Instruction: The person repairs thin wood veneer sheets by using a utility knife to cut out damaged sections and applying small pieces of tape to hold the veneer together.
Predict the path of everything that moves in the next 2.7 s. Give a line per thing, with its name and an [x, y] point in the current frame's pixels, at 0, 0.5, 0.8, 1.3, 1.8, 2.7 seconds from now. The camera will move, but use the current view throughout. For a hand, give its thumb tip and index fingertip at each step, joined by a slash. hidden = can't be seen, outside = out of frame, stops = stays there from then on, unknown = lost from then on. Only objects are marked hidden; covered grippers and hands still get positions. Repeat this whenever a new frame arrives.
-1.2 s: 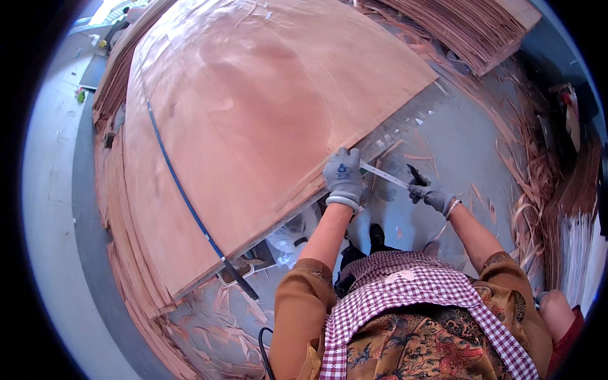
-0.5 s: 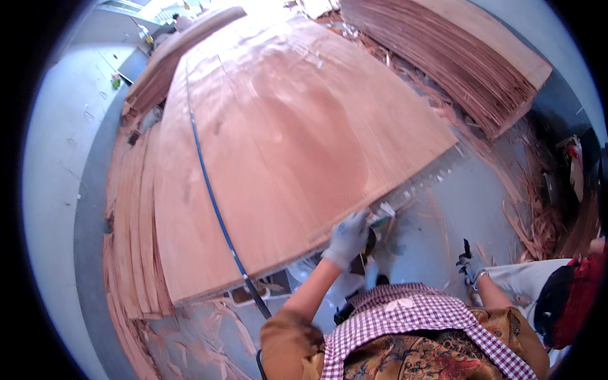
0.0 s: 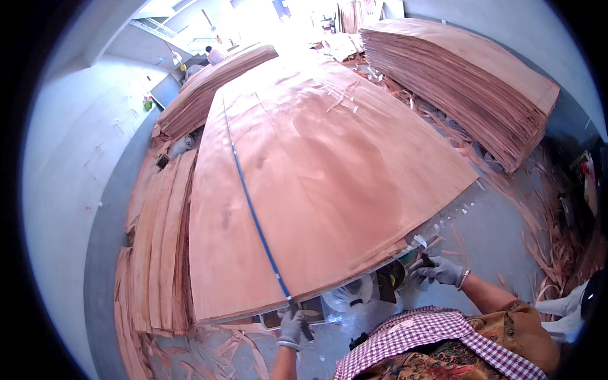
long blue rod with black handle: [246, 195] [333, 186] [372, 188] [409, 287] [402, 276] hidden
black utility knife: [427, 260] [420, 242] [467, 261] [481, 284] [481, 280] [496, 205]
thin wood veneer sheet: [353, 152] [353, 152] [353, 152] [358, 158] [358, 157] [383, 161]
left hand: [300, 310]/[301, 310] [400, 301]/[402, 296] [337, 237]/[339, 238] [338, 260]/[326, 265] [342, 250]/[333, 253] [433, 258]/[431, 255]
right hand: [420, 273]/[413, 270] [414, 254]/[414, 258] [460, 266]/[465, 264] [481, 292]/[477, 289] [482, 287]/[476, 283] [494, 212]/[489, 201]

